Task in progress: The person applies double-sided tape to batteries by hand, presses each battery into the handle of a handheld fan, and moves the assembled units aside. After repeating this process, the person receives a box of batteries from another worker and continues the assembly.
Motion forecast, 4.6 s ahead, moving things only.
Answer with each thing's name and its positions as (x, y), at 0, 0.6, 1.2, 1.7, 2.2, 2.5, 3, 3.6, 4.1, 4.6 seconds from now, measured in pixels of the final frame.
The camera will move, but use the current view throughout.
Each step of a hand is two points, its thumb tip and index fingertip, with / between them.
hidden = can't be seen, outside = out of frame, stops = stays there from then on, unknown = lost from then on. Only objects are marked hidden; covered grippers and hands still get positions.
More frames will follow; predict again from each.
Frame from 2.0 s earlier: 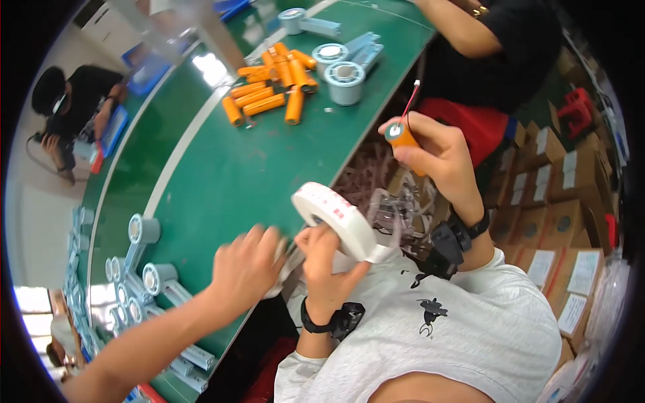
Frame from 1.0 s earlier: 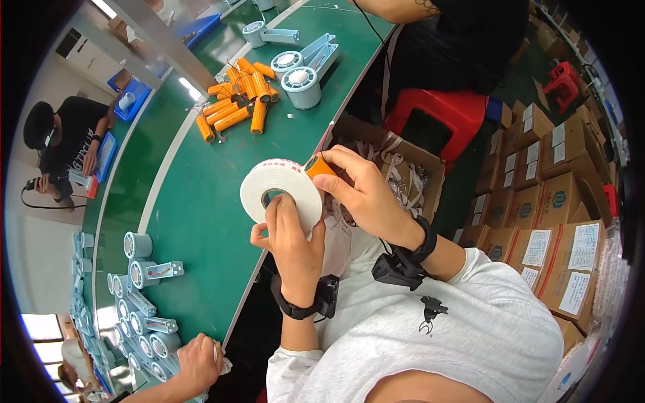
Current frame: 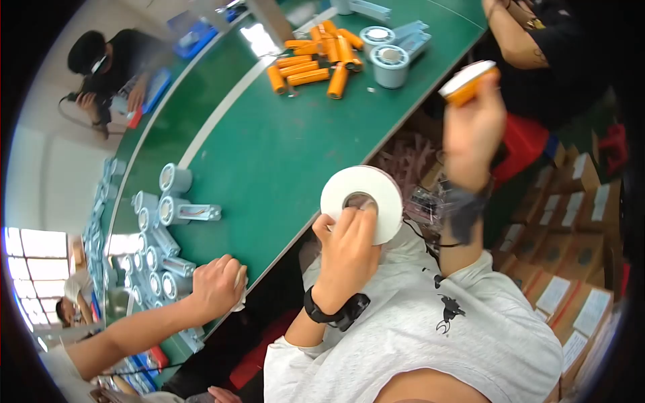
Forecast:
white double-sided tape roll: (361, 205) (381, 235) stops
orange battery: (470, 85) (450, 124) (377, 175) (338, 179) (317, 178) (322, 179) (330, 182) (338, 183) (324, 170) (311, 182)
light blue handheld fan: (184, 212) (211, 166) (283, 180) (303, 190) (298, 185) (295, 176) (306, 182) (301, 184) (296, 169) (289, 184)
left hand: (374, 237)/(368, 205) (233, 166)/(219, 153) (272, 178)/(256, 167) (299, 203)/(297, 196) (286, 182)/(285, 179) (284, 171)/(285, 166) (293, 179)/(295, 166) (282, 178)/(285, 165) (276, 163)/(278, 155) (270, 186)/(266, 171)
right hand: (494, 75)/(479, 61) (461, 115)/(457, 83) (380, 183)/(383, 156) (335, 182)/(331, 173) (323, 182)/(316, 182) (321, 176)/(315, 175) (325, 194)/(321, 181) (347, 195)/(336, 184) (319, 171)/(302, 170) (306, 188)/(285, 174)

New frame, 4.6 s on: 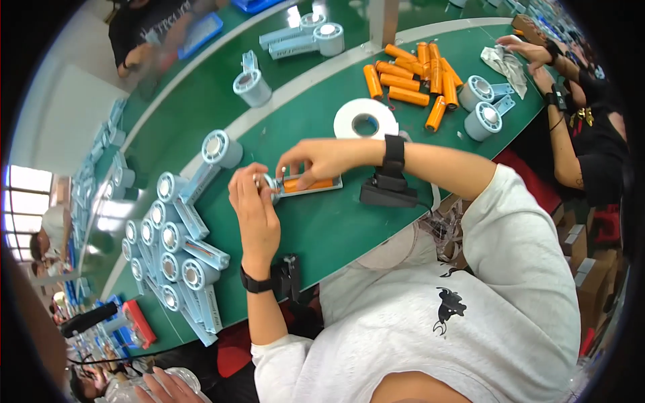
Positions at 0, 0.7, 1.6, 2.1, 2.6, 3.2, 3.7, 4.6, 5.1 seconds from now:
white double-sided tape roll: (365, 124) (365, 124) (365, 124) (365, 124) (365, 124) (365, 124) (365, 124) (293, 260) (308, 258)
orange battery: (307, 184) (399, 97) (364, 111) (364, 111) (364, 111) (364, 111) hidden hidden hidden
light blue handheld fan: (286, 186) (371, 107) (420, 55) stops
light blue handheld fan: (251, 84) (250, 198) (258, 261) (258, 261) (258, 261) (298, 257) (285, 259) (283, 265) (283, 268)
light blue handheld fan: (299, 28) (299, 28) (299, 28) (299, 28) (339, 94) (294, 205) (310, 245) stops
light blue handheld fan: (315, 41) (315, 41) (315, 41) (315, 41) (342, 107) (316, 188) (321, 213) stops
orange battery: (373, 82) (373, 82) (373, 82) (373, 82) (373, 82) (373, 82) (373, 82) (373, 82) (374, 211)
left hand: (267, 189)/(263, 174) (252, 214)/(240, 204) (307, 355)/(325, 366) (364, 298)/(367, 305) (220, 342)/(251, 337) (300, 269)/(287, 241) (336, 267)/(335, 250) (328, 275)/(304, 260) (336, 280)/(315, 263)
right hand: (303, 190)/(282, 177) (404, 109)/(376, 93) (433, 126)/(407, 108) (366, 120)/(329, 106) (339, 111)/(325, 103) (323, 224)/(309, 232) outside (413, 269)/(417, 266) (375, 212)/(374, 197)

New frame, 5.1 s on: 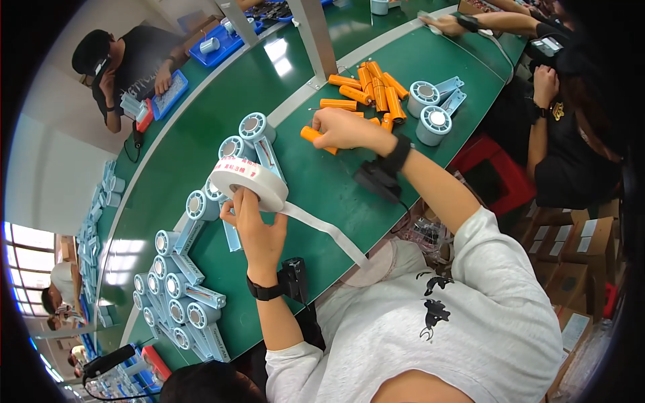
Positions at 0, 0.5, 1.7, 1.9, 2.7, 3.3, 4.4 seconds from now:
white double-sided tape roll: (249, 183) (268, 184) (322, 198) (334, 194) stops
light blue handheld fan: (235, 152) (235, 152) (235, 152) (235, 152) (284, 263) (300, 261) (291, 265)
orange battery: (319, 140) (360, 170) (352, 113) (372, 97) (364, 178) (333, 248) (311, 261)
left hand: (279, 209)/(255, 185) (306, 209)/(277, 178) (342, 221)/(329, 195) (344, 224)/(342, 201) (278, 275)/(254, 248) (298, 270)/(293, 265) (289, 273)/(281, 249)
right hand: (320, 145)/(320, 132) (360, 178)/(344, 160) (359, 94)/(349, 89) (384, 80)/(370, 72) (367, 187)/(365, 161) (337, 259)/(329, 249) (321, 261)/(288, 255)

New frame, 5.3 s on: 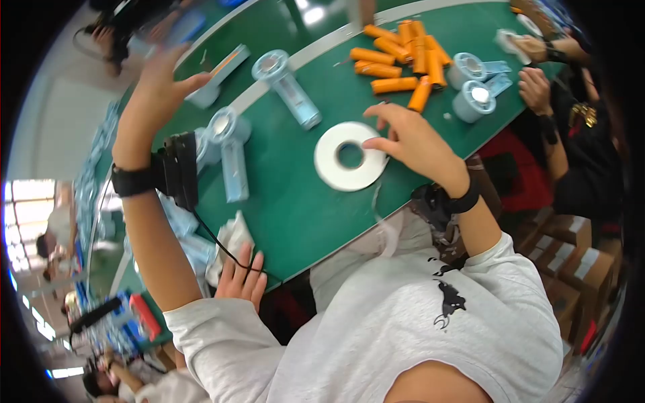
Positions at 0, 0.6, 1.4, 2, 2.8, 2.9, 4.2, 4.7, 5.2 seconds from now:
white double-sided tape roll: (350, 156) (350, 156) (302, 161) (296, 172) (312, 159) (316, 161) (294, 201) (309, 183) (309, 183)
light blue handheld fan: (212, 83) (235, 67) (235, 67) (235, 67) (235, 67) (235, 67) (235, 67) (235, 67) hidden
light blue handheld fan: (282, 83) (282, 83) (282, 83) (282, 83) (282, 83) (282, 83) (282, 83) (282, 83) (325, 89)
orange battery: (224, 63) (250, 48) (250, 48) (250, 48) (250, 48) (250, 48) hidden hidden hidden
orange battery: (394, 86) (394, 86) (394, 86) (426, 75) (354, 126) (361, 128) (368, 63) (359, 104) (372, 69)
orange battery: (378, 70) (378, 70) (378, 70) (381, 116) hidden hidden (370, 155) stops
left hand: (204, 75)/(189, 44) (263, 282)/(236, 265) (324, 192)/(308, 161) (329, 199)/(314, 173) (332, 191)/(320, 167) (337, 192)/(323, 167) (320, 227)/(312, 210) (266, 128)/(263, 79) (316, 103)/(317, 82)
right hand: (372, 144)/(369, 120) (407, 163)/(410, 132) (391, 248)/(400, 239) (413, 76)/(406, 52) (338, 137)/(330, 116) (342, 130)/(334, 110) (331, 64)/(339, 51) (351, 126)/(337, 109) (353, 80)/(346, 59)

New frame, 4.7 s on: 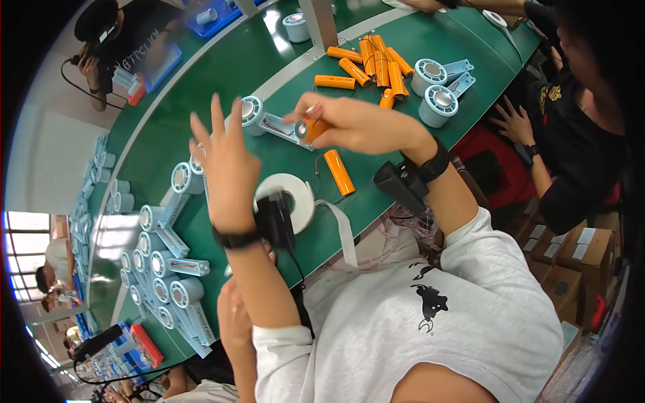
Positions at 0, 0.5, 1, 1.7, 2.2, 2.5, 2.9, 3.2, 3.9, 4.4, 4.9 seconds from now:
white double-sided tape roll: (284, 204) (284, 204) (284, 204) (284, 204) (284, 204) (284, 204) (314, 184) (292, 214) (208, 179) (253, 176) (258, 175)
light blue handheld fan: (264, 120) (297, 113) (299, 113) (293, 114) (243, 62) (231, 72) (263, 57) stops
orange battery: (314, 129) (324, 94) (329, 100) (311, 111) (262, 47) (232, 65) (260, 34) stops
orange battery: (340, 172) (340, 172) (340, 172) (340, 172) (340, 172) (344, 165) (364, 127) (437, 90) (348, 188) (270, 156) (306, 135)
left hand: (243, 157)/(236, 111) (288, 128)/(287, 108) (286, 111)/(280, 107) (283, 119)/(283, 98) (226, 81)/(231, 62) (225, 85)/(206, 66) (339, 227)/(315, 202) (316, 229)/(292, 216) (254, 189)/(222, 176) (287, 200)/(262, 178) (295, 191)/(268, 176)
right hand: (318, 148)/(304, 134) (317, 104)/(309, 84) (324, 111)/(318, 97) (315, 119)/(295, 113) (329, 155)/(345, 137) (334, 168)/(338, 153) (354, 134)/(350, 115) (432, 90)/(427, 74) (339, 203)/(334, 184) (268, 170)/(263, 153) (303, 119)/(289, 116)

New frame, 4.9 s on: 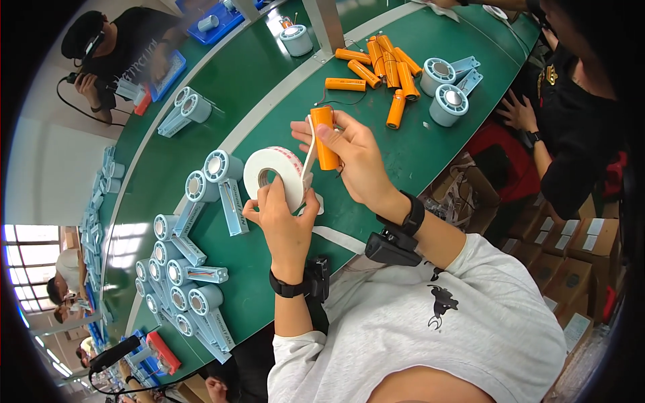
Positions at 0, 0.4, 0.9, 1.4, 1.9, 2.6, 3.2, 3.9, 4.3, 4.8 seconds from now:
white double-sided tape roll: (275, 178) (305, 194) (309, 181) stops
orange battery: (324, 138) (353, 68) (346, 96) (360, 95) (467, 145) (551, 223) (486, 166) (337, 234) (302, 249) (297, 252)
light blue handheld fan: (179, 105) (179, 105) (199, 76) (224, 59) (269, 116) (309, 91) (266, 123) (265, 258) (282, 248) (276, 242)
light blue handheld fan: (192, 112) (192, 112) (211, 89) (245, 67) (281, 107) stops
left hand: (312, 193)/(285, 179) (327, 218)/(311, 196) (189, 94)/(180, 77) (239, 91)/(209, 91) (240, 220)/(208, 208) (347, 116)/(321, 68) (293, 108)/(251, 84) (261, 272)/(247, 245) (276, 262)/(275, 254) (265, 255)/(260, 255)
right hand: (320, 122)/(305, 119) (359, 59)/(340, 58) (342, 90)/(330, 77) (359, 89)/(350, 75) (475, 132)/(458, 114) (552, 223)/(555, 196) (478, 179)/(487, 153) (344, 248)/(327, 229) (314, 260)/(292, 246) (302, 251)/(292, 250)

